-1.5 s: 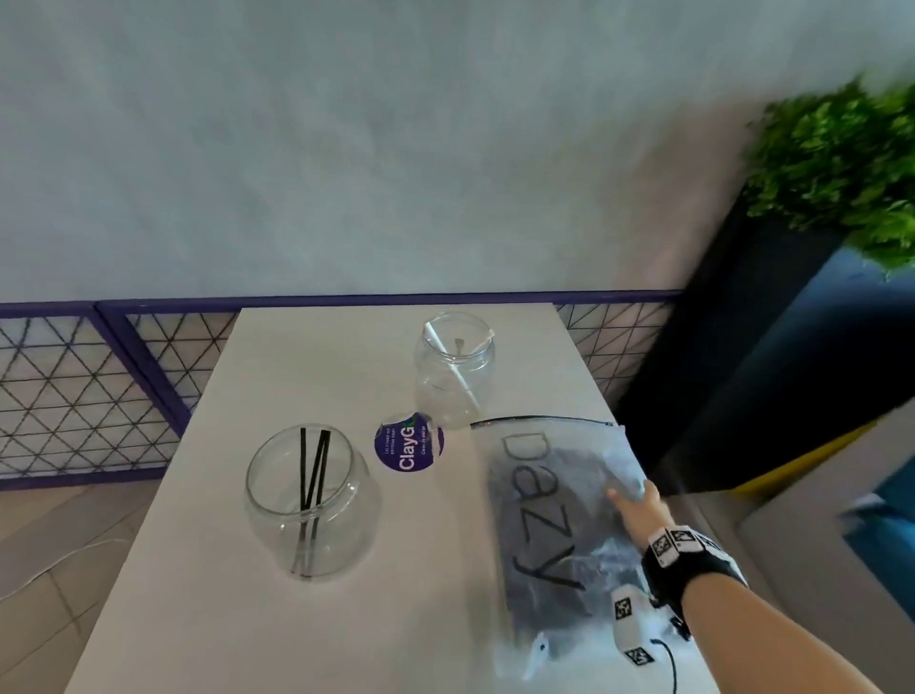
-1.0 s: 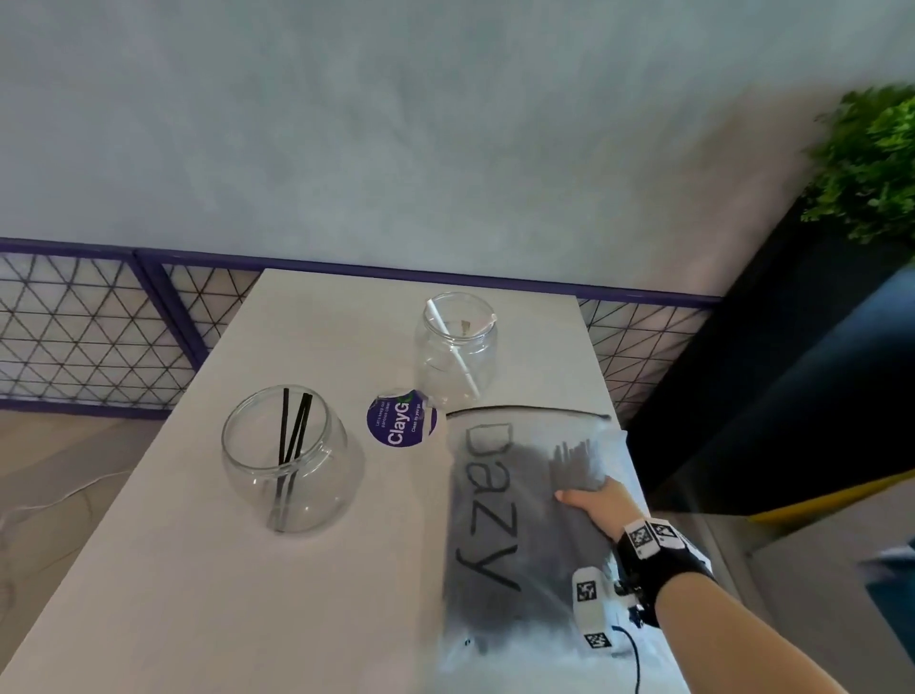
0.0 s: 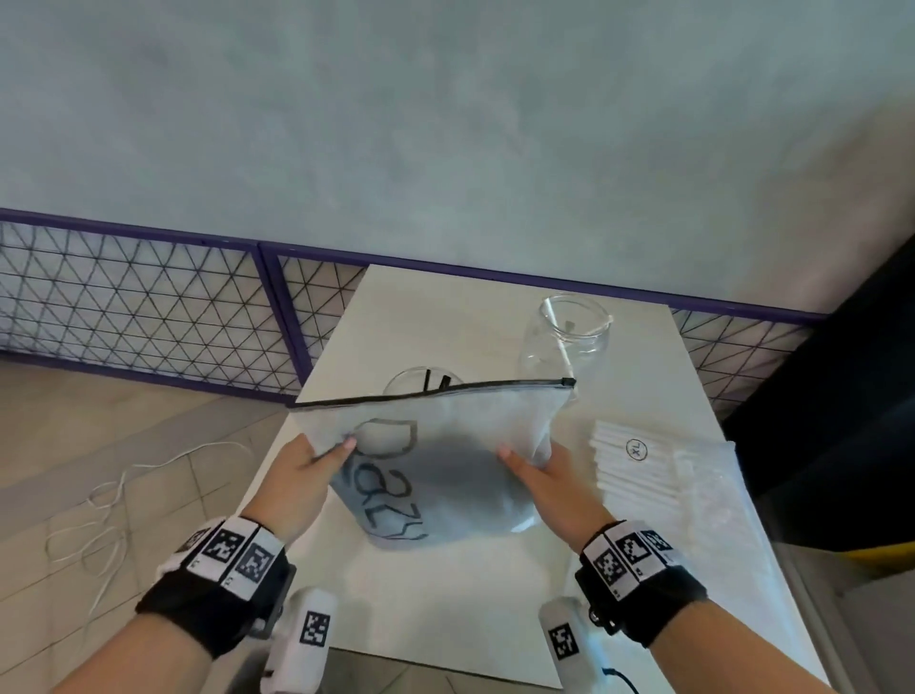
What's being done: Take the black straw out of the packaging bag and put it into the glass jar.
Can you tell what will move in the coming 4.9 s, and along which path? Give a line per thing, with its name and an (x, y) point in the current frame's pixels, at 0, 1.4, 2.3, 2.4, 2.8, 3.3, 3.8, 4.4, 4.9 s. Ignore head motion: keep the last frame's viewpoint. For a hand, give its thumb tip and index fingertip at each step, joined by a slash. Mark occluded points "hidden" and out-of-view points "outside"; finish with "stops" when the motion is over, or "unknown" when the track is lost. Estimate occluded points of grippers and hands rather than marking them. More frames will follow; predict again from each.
translucent Dazy zip bag: (436, 461) (439, 463) (423, 487) (429, 493) (430, 526) (456, 536) (439, 558) (422, 565) (420, 563)
large bundle of black straws: (450, 486) (444, 495) (426, 501) (444, 456) (442, 473) (462, 492) (452, 503) (435, 508) (435, 512)
left hand: (360, 429)/(365, 412) (367, 353)/(365, 357) (393, 421)/(397, 425) (374, 432)/(389, 442) (408, 473)/(375, 480) (423, 519)/(453, 433) (433, 549)/(438, 436) (410, 562)/(413, 455) (413, 551)/(429, 472)
right hand: (499, 446)/(495, 430) (592, 373)/(593, 373) (477, 469)/(455, 417) (525, 455)/(493, 450) (482, 488)/(523, 522) (507, 541)/(482, 488) (477, 542)/(491, 432) (467, 544)/(461, 461) (459, 532)/(452, 499)

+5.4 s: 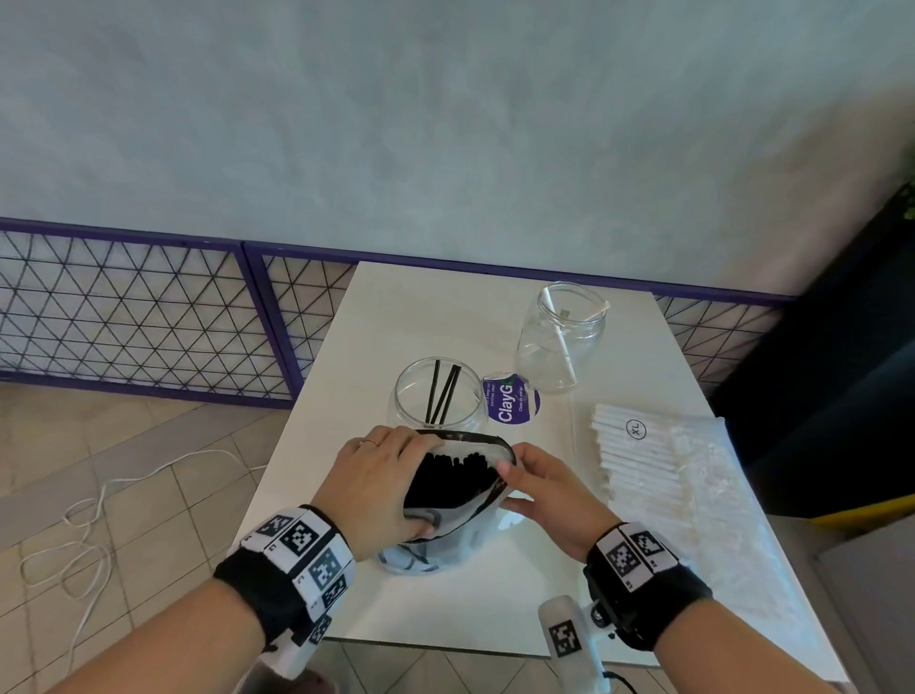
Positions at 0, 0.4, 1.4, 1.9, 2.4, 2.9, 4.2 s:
translucent Dazy zip bag: (450, 537) (444, 540) (427, 547) (431, 547) (438, 558) stops
large bundle of black straws: (450, 484) (444, 481) (422, 483) (434, 476) (422, 479) (456, 471) (440, 488)
left hand: (436, 533)/(441, 446) (438, 525)/(433, 441) (395, 434)/(385, 457) (417, 483)/(403, 424) (436, 528)/(416, 405) (443, 485)/(451, 428) (453, 490)/(453, 448)
right hand: (494, 465)/(500, 475) (497, 485)/(490, 477) (422, 508)/(419, 446) (441, 487)/(437, 442) (430, 483)/(431, 435) (491, 540)/(495, 506) (459, 487)/(466, 484)

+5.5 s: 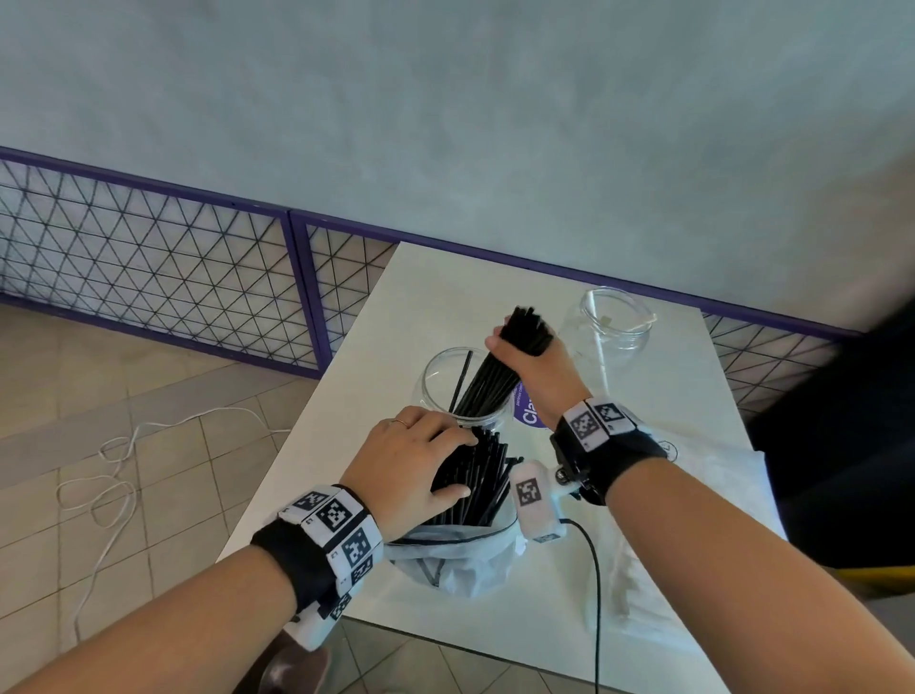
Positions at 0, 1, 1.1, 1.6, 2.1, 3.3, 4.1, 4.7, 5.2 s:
translucent Dazy zip bag: (457, 555) (449, 566) (446, 575) (379, 550) (373, 547) (379, 537) (399, 521) stops
large bundle of black straws: (465, 479) (421, 476) (418, 479) (370, 467) (386, 467) (353, 445) (361, 448) stops
handful of black straws: (500, 366) (453, 378) (453, 378) (453, 378) (453, 378) (453, 378) (453, 378) hidden hidden
handful of black straws: hidden hidden hidden hidden hidden (417, 439) (486, 358) (449, 373) (455, 382)
left hand: (468, 491)/(472, 443) (418, 561)/(409, 483) (420, 545)/(410, 481) (361, 504)/(346, 449) (365, 490)/(356, 468) (362, 482)/(346, 440) (367, 485)/(351, 445) stops
right hand: (486, 338)/(499, 325) (463, 535)/(470, 460) (450, 539)/(456, 463) (395, 511)/(396, 461) (394, 533)/(416, 470) (404, 415)/(406, 422) (470, 335)/(491, 328) (433, 351)/(454, 316) (456, 345)/(461, 336)

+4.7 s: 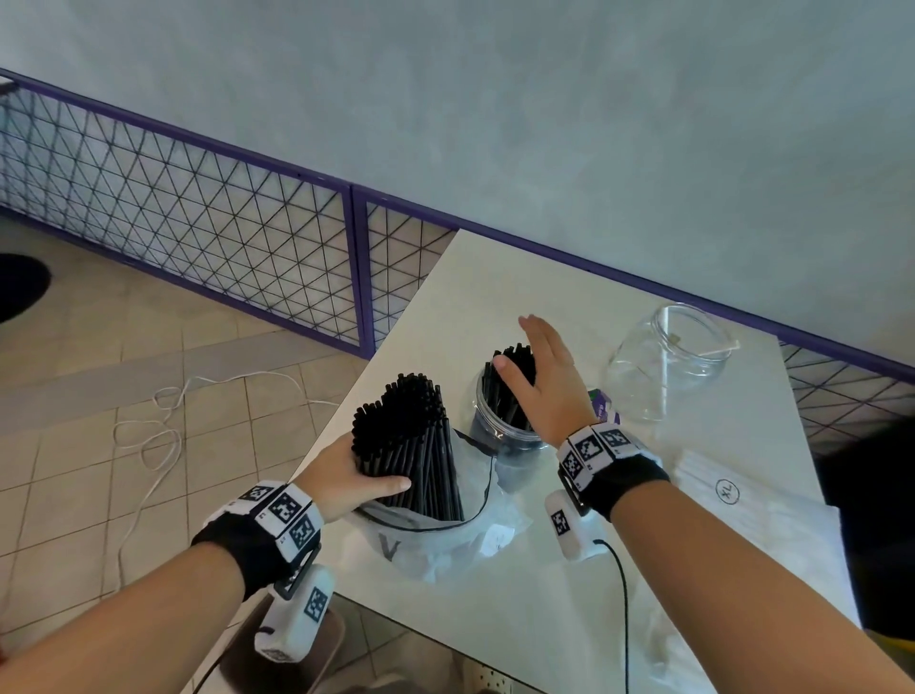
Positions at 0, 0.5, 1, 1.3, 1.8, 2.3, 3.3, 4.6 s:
translucent Dazy zip bag: (443, 532) (441, 537) (430, 544) (420, 554) (430, 550) (439, 543) stops
handful of black straws: hidden hidden hidden hidden (469, 456) (597, 324) (501, 384) (517, 387)
right hand: (497, 357)/(519, 320) (519, 351)/(524, 342) (439, 484)/(452, 420) (406, 474)/(434, 406) (448, 433)/(456, 430) (610, 274)/(615, 272) (487, 385)/(495, 343) (520, 342)/(528, 316)

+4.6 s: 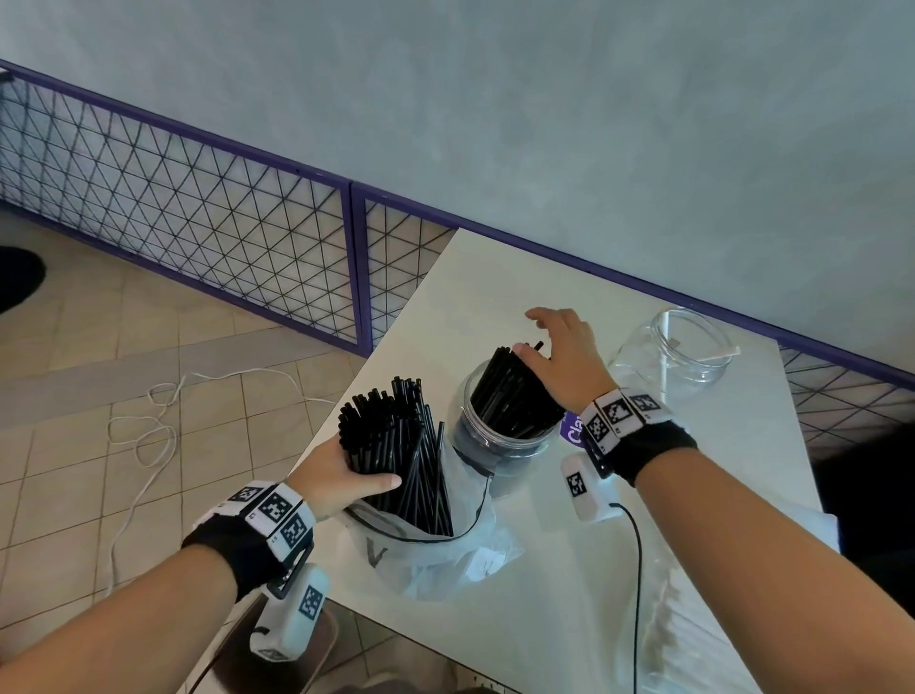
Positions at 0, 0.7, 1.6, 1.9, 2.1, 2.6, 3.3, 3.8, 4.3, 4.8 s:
translucent Dazy zip bag: (436, 551) (405, 571) (428, 561) (435, 554) stops
large bundle of black straws: (397, 452) (387, 464) (385, 473) (387, 467) stops
handful of black straws: hidden hidden (542, 408) (563, 346) (574, 324) (522, 365) (494, 387) (493, 390) (500, 388) (491, 377)
left hand: (402, 483)/(392, 436) (387, 505)/(387, 467) (391, 497)/(385, 454) (387, 494)/(379, 450) (383, 489)/(379, 447) (390, 490)/(380, 447) (390, 489)/(382, 448) (386, 483)/(382, 446) stops
right hand: (518, 346)/(527, 320) (380, 484)/(411, 426) (542, 361)/(554, 360) (587, 298)/(602, 301) (593, 282)/(609, 281) (496, 341)/(513, 319) (499, 347)/(487, 321) (490, 355)/(483, 322) (490, 411)/(508, 338) (464, 397)/(473, 348)

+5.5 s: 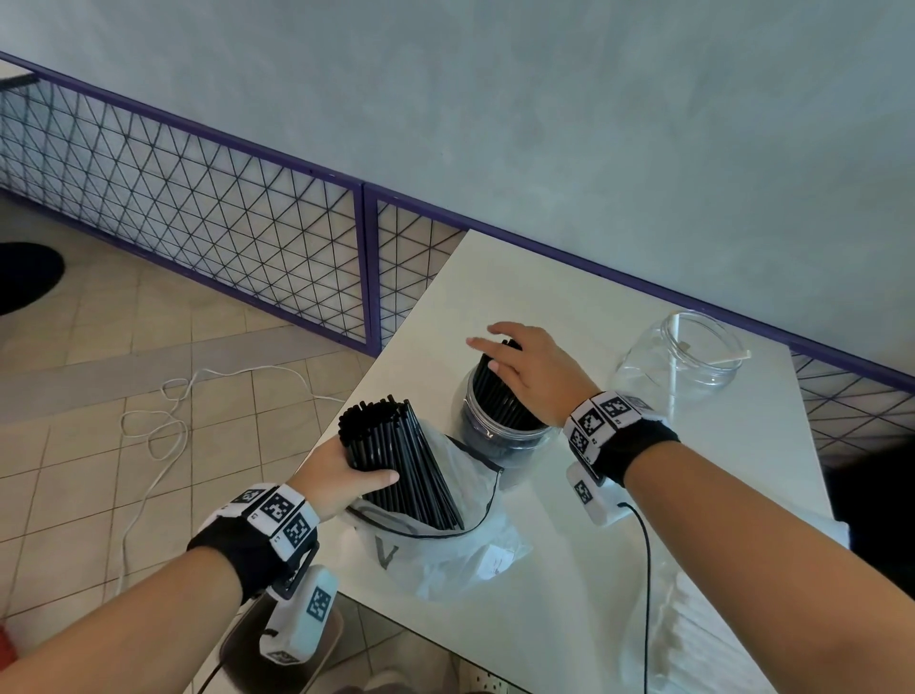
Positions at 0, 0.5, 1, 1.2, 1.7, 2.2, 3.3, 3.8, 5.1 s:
translucent Dazy zip bag: (443, 548) (441, 551) (423, 560) (414, 566) (420, 569) (420, 564) (444, 546) (445, 547) (435, 552)
large bundle of black straws: (397, 461) (397, 464) (397, 462) (394, 467) (382, 467) (379, 461) (388, 459) stops
handful of black straws: hidden hidden hidden hidden (436, 471) (440, 468) (529, 352) (505, 385) (521, 382)
left hand: (399, 479)/(391, 440) (394, 481)/(392, 443) (403, 489)/(397, 456) (416, 501)/(411, 458) (414, 486)/(406, 474) (414, 471)/(416, 456) (392, 459)/(398, 439) (398, 459)/(399, 440) (394, 425)/(398, 430)
right hand: (492, 362)/(472, 339) (492, 354)/(495, 319) (402, 485)/(427, 423) (392, 490)/(412, 445) (417, 480)/(429, 450) (419, 477)/(429, 455) (506, 346)/(515, 315) (504, 343)/(510, 295) (453, 446)/(459, 381)

